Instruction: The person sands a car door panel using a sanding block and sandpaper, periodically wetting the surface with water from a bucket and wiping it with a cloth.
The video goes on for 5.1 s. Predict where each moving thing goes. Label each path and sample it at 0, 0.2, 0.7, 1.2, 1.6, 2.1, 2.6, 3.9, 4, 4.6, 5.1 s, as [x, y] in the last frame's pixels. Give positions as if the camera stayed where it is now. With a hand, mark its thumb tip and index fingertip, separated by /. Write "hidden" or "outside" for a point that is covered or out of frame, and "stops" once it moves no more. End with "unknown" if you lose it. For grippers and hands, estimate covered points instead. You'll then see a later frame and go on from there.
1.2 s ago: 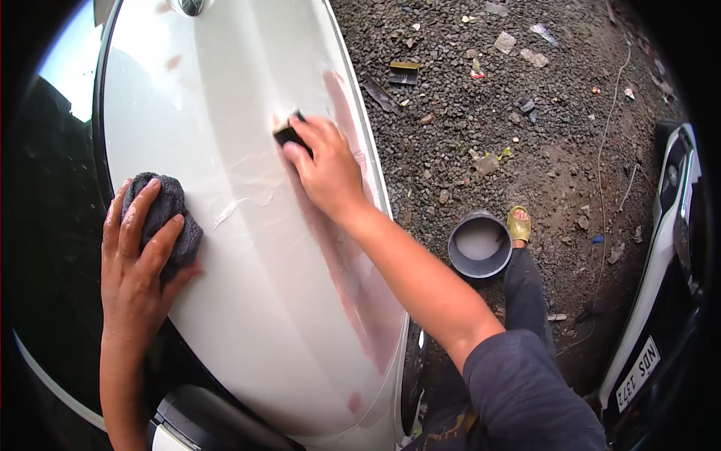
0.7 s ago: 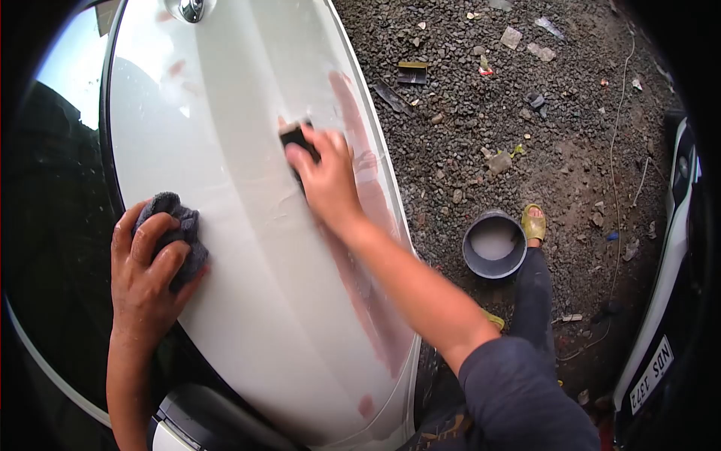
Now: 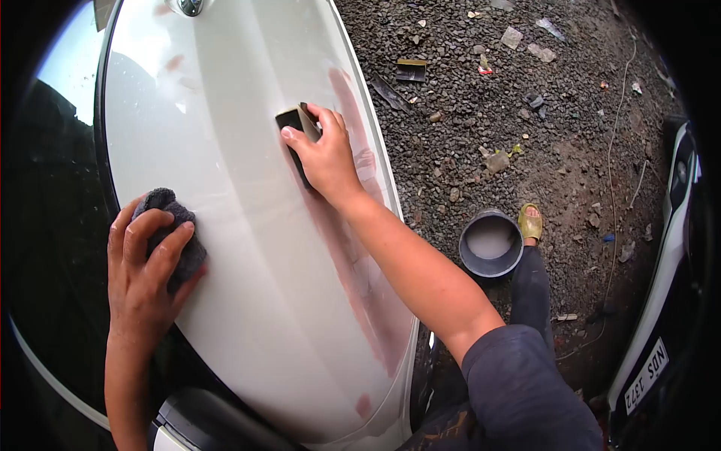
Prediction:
black sanding block with sandpaper: [299, 135] [316, 190] [304, 141] [311, 156] [312, 170] [325, 213] [305, 151] [300, 155] [299, 143] [316, 191] [334, 232]
right hand: [289, 131]/[311, 107] [303, 192]/[324, 162] [292, 140]/[316, 114] [299, 159]/[322, 129] [301, 177]/[325, 144] [311, 213]/[331, 180] [293, 151]/[315, 123] [287, 158]/[310, 128] [287, 144]/[310, 115] [305, 192]/[327, 159] [324, 241]/[343, 208]

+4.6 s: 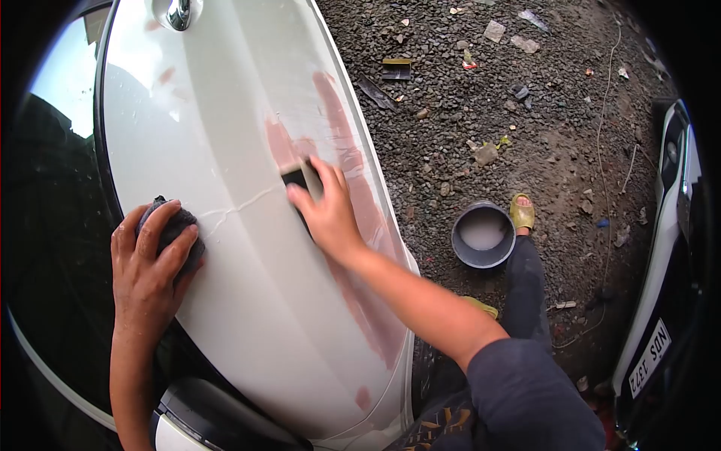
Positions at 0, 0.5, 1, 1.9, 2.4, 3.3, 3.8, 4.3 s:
black sanding block with sandpaper: [303, 187] [322, 226] [314, 195] [308, 175] [348, 270] [441, 238] [509, 106] [494, 114]
dark gray cloth: [170, 236] [170, 238] [172, 237] [170, 235] [168, 231] [201, 169] [266, 109] [363, 310]
left hand: [184, 261]/[186, 232] [185, 261]/[185, 233] [182, 260]/[184, 232] [182, 259]/[181, 231] [181, 257]/[181, 228] [216, 208]/[214, 187] [296, 109]/[296, 111] [391, 313]/[391, 306]
right hand: [292, 189]/[312, 157] [313, 235]/[330, 202] [305, 200]/[323, 168] [300, 184]/[315, 155] [341, 280]/[354, 246] [427, 231]/[433, 213] [491, 95]/[489, 95] [482, 114]/[481, 113]

